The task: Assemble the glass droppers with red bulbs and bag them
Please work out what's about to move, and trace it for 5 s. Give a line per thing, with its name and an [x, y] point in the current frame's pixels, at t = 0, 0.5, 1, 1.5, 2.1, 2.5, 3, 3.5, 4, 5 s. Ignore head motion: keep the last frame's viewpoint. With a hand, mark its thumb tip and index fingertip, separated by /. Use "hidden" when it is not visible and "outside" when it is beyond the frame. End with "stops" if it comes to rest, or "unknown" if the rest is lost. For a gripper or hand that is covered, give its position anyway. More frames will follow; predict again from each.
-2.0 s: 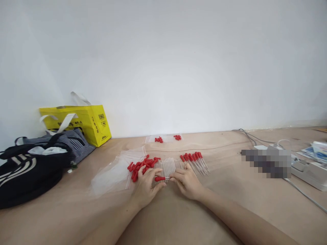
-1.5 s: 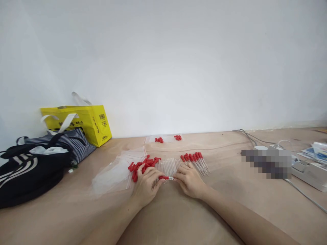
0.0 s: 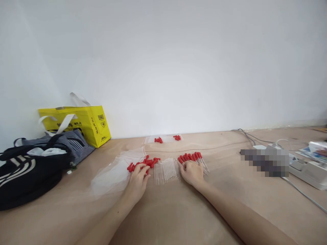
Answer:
red rubber bulb: hidden [151, 173] [154, 175] [154, 177] [157, 178] [158, 178] [160, 180] [160, 186] [159, 182] [190, 157]
clear glass dropper tube: hidden [171, 165] [166, 173] [167, 175] [167, 176] [166, 178] [168, 179] [169, 184] [168, 181] hidden
left hand: [147, 174]/[151, 172] [152, 174]/[153, 176] [157, 176]/[159, 172] [157, 176]/[160, 174] [160, 179]/[162, 179] [160, 180]/[163, 182] [162, 181]/[164, 187] [165, 186]/[165, 192] [165, 184]/[165, 182] [148, 175]/[149, 170]
right hand: [183, 165]/[184, 169] [180, 166]/[177, 169] [174, 173]/[172, 177] [173, 176]/[170, 177] [173, 177]/[170, 179] [173, 179]/[170, 180] [176, 180]/[174, 184] [174, 185]/[173, 190] [172, 180]/[173, 188] [188, 165]/[187, 166]

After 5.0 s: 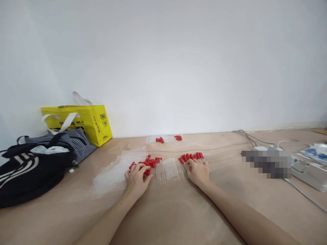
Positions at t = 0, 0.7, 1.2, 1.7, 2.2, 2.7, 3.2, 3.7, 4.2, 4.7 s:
red rubber bulb: hidden hidden hidden [164, 174] [166, 185] [161, 174] stops
clear glass dropper tube: hidden hidden hidden [179, 159] [178, 161] [170, 171] [169, 174] stops
left hand: [150, 175]/[151, 170] [148, 171]/[149, 170] [148, 167]/[148, 168] [159, 179]/[164, 178] [166, 187]/[168, 185] [161, 176]/[165, 175] stops
right hand: [190, 165]/[188, 166] [185, 167]/[187, 169] [184, 165]/[185, 168] [188, 167]/[181, 160] [183, 164]/[181, 165] [177, 171]/[174, 173] [175, 176]/[171, 176] [176, 174]/[171, 174] [175, 176]/[170, 174] [177, 177]/[172, 177]

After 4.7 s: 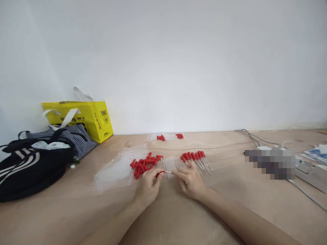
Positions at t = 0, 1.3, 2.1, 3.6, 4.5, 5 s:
red rubber bulb: [161, 173] [164, 180] [199, 155] hidden hidden hidden
clear glass dropper tube: [169, 172] [171, 179] hidden hidden hidden hidden
left hand: [164, 173]/[165, 174] [169, 181]/[169, 183] [158, 186]/[158, 180] [158, 161]/[156, 159] [164, 171]/[166, 171] [163, 173]/[166, 175]
right hand: [179, 175]/[173, 175] [176, 179]/[173, 181] [201, 159]/[200, 158] [185, 164]/[186, 168] [178, 172]/[176, 174] [177, 174]/[175, 178]

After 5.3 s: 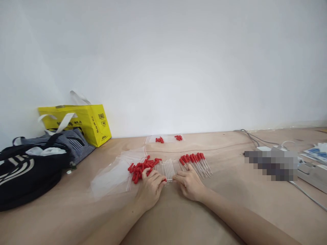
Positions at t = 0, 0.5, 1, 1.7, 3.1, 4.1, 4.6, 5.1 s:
red rubber bulb: [163, 180] [165, 185] [163, 181] [192, 156] hidden hidden hidden hidden
clear glass dropper tube: [170, 180] [170, 183] [171, 180] [196, 163] hidden hidden hidden hidden
red rubber bulb: hidden hidden hidden hidden hidden [158, 172] [156, 172] [160, 179]
left hand: [164, 180]/[167, 184] [167, 185]/[168, 189] [165, 183]/[167, 182] [153, 172]/[153, 165] [154, 166]/[155, 164] [159, 175]/[162, 172] [158, 174]/[160, 172] [161, 180]/[164, 181]
right hand: [181, 181]/[176, 184] [175, 184]/[175, 189] [175, 180]/[172, 184] [198, 161]/[195, 159] [184, 167]/[187, 170] [179, 177]/[171, 175] [180, 180]/[168, 175] [180, 182]/[169, 180]

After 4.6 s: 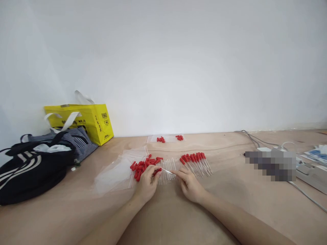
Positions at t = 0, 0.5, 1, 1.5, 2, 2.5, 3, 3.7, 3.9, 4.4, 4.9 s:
red rubber bulb: [158, 170] [162, 177] [165, 186] [163, 180] [163, 179] [186, 158] [187, 158] hidden hidden hidden hidden
clear glass dropper tube: [169, 172] [169, 177] [171, 184] [172, 179] [172, 179] hidden hidden hidden hidden hidden hidden
clear glass dropper tube: hidden hidden hidden hidden hidden hidden hidden hidden hidden [174, 165] [168, 169]
left hand: [160, 172]/[162, 170] [163, 178]/[166, 179] [168, 186]/[170, 190] [167, 181]/[167, 182] [167, 180]/[168, 183] [151, 165]/[151, 162] [151, 167]/[150, 164] [147, 166]/[151, 165] [147, 165]/[150, 166] [155, 168]/[160, 166] [158, 169]/[161, 166]
right hand: [181, 178]/[170, 173] [182, 180]/[171, 178] [177, 185]/[175, 190] [177, 178]/[175, 184] [176, 179]/[174, 183] [189, 166]/[188, 165] [186, 165]/[188, 163] [182, 167]/[185, 171] [182, 167]/[185, 171] [180, 168]/[179, 171] [177, 173]/[171, 172]

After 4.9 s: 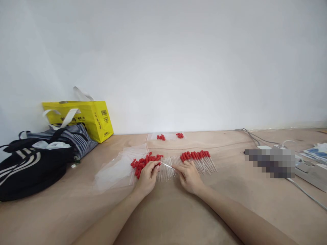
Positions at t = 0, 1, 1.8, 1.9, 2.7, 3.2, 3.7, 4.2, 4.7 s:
red rubber bulb: [157, 164] [162, 170] [162, 172] [163, 175] [163, 177] [164, 175] [179, 154] [180, 156] [180, 156]
clear glass dropper tube: [168, 166] [169, 171] [168, 173] [170, 175] [172, 176] [173, 175] [184, 160] hidden hidden
left hand: [158, 167]/[162, 163] [164, 172]/[167, 167] [164, 173]/[166, 174] [166, 175]/[167, 177] [169, 177]/[169, 175] [168, 176]/[170, 176] [158, 167]/[158, 162] [154, 165]/[155, 166] [151, 165]/[152, 164]
right hand: [177, 170]/[171, 169] [174, 177]/[169, 176] [177, 176]/[172, 177] [180, 177]/[173, 178] [176, 177]/[172, 181] [177, 175]/[173, 176] [186, 161]/[185, 161] [185, 164]/[183, 163] [181, 163]/[183, 165]

